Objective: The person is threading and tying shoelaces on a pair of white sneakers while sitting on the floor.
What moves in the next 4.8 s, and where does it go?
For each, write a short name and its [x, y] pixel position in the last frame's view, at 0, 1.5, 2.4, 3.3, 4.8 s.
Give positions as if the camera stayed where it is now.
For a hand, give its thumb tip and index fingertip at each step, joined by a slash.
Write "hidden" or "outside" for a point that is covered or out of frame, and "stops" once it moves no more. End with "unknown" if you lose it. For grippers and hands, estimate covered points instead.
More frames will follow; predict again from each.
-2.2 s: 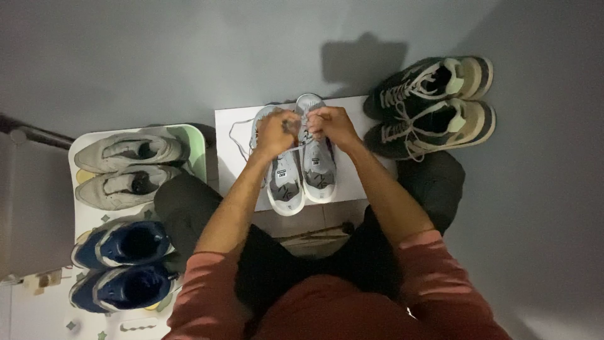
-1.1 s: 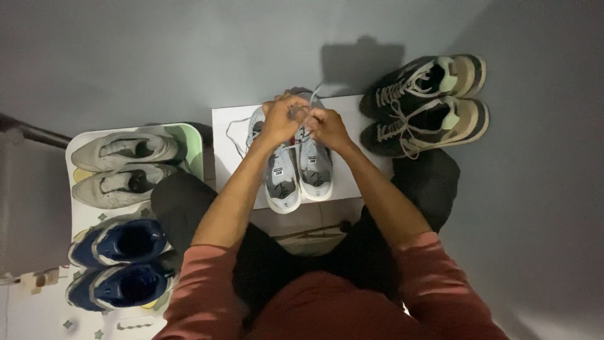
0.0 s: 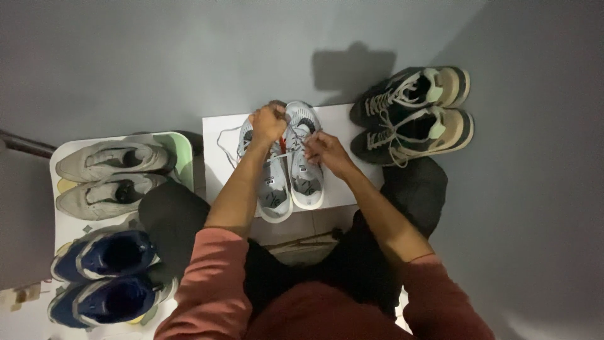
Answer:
left hand: [281, 120]/[286, 116] [260, 91]/[254, 85] [244, 120]/[242, 113] [246, 127]/[244, 125] [250, 128]/[247, 120]
right hand: [309, 141]/[307, 145] [322, 136]/[317, 138] [322, 137]/[322, 142] [324, 134]/[328, 136] [318, 151]/[321, 154]

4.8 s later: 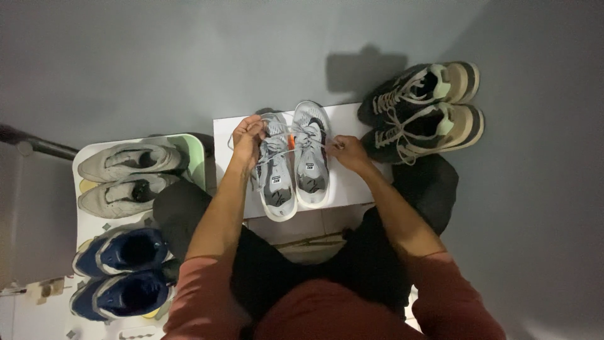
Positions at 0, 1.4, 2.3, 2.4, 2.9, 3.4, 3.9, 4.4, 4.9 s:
left hand: [262, 124]/[259, 117] [262, 123]/[257, 115] [267, 122]/[262, 117] [268, 122]/[262, 117] [268, 132]/[271, 130] [268, 131]/[268, 131] [271, 131]/[275, 127] [268, 135]/[275, 124] [277, 137]/[282, 133]
right hand: [330, 147]/[333, 151] [334, 143]/[341, 144] [328, 141]/[334, 149] [327, 140]/[326, 141] [331, 138]/[329, 138] [323, 142]/[332, 138] [320, 148]/[326, 144] [329, 144]/[332, 145] [331, 144]/[331, 148]

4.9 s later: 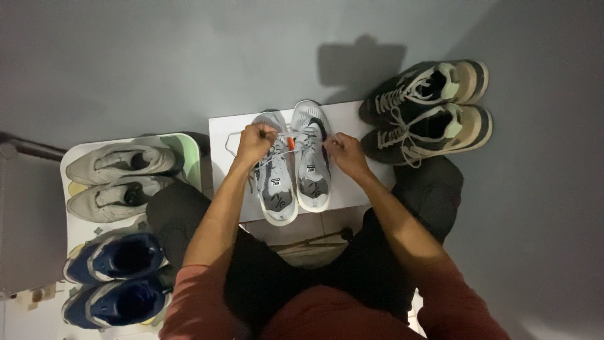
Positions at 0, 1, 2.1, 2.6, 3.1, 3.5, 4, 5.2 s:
left hand: [273, 138]/[277, 134] [268, 131]/[267, 126] [273, 137]/[273, 130] [271, 132]/[273, 131] [270, 136]/[274, 132] [275, 138]/[277, 132] [278, 140]/[282, 134] [268, 152]/[274, 147]

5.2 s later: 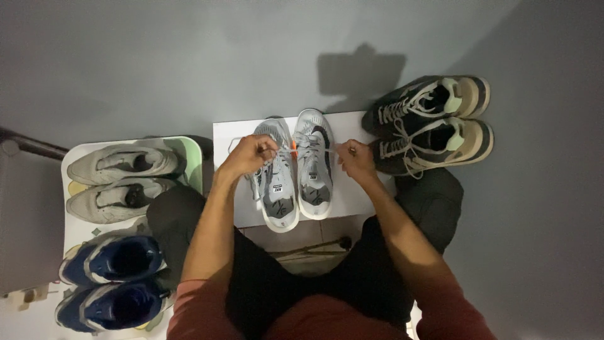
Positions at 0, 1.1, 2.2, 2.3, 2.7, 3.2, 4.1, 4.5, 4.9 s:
left hand: [271, 157]/[277, 152] [268, 156]/[265, 157] [266, 155]/[263, 159] [265, 155]/[262, 159] [266, 155]/[262, 159] [265, 157]/[261, 158] [302, 145]/[299, 142] [297, 143]/[304, 141] [308, 143]/[303, 137]
right hand: [339, 147]/[341, 156] [330, 153]/[332, 145] [339, 143]/[344, 146] [339, 146]/[343, 145] [341, 153]/[338, 158] [336, 159]/[341, 164] [331, 180]/[333, 175] [333, 175]/[335, 173] [327, 177]/[331, 175]

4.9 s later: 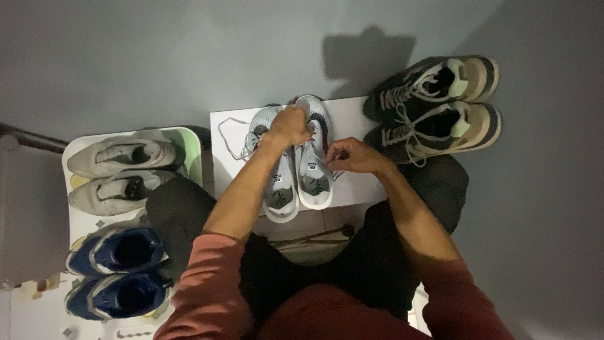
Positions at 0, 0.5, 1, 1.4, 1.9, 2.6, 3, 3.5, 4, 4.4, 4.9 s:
light gray shoelace: [314, 141] [313, 138] [310, 136] [309, 135] [310, 136] [309, 134] [308, 136] [313, 132] [307, 122] [298, 121] [307, 132]
left hand: [307, 133]/[302, 126] [303, 128]/[302, 127] [304, 121]/[310, 120] [301, 125]/[302, 123] [299, 125]/[305, 122] [299, 127]/[306, 118] [301, 132]/[300, 129] [283, 140]/[284, 141] [296, 107]/[299, 101] [247, 108]/[241, 105] [297, 113]/[307, 109]
right hand: [327, 166]/[330, 164] [328, 157]/[336, 157] [321, 148]/[321, 146] [323, 146]/[323, 148] [325, 142]/[321, 142] [322, 147]/[323, 148] [321, 150]/[323, 147] [352, 124]/[344, 117] [337, 111]/[341, 100] [357, 109]/[367, 94] [328, 121]/[327, 109]

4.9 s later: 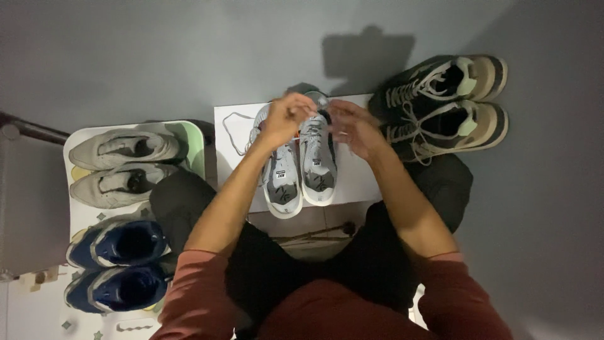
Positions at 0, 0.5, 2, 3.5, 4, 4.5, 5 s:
left hand: [303, 108]/[313, 104] [306, 132]/[303, 124] [299, 131]/[305, 123] [311, 135]/[309, 127] [317, 151]/[308, 140] [312, 147]/[313, 145] [317, 147]/[315, 146]
right hand: [334, 116]/[333, 104] [337, 132]/[338, 140] [325, 124]/[324, 116] [322, 133]/[321, 131] [318, 133]/[319, 135] [323, 131]/[321, 133] [323, 134]/[322, 128]

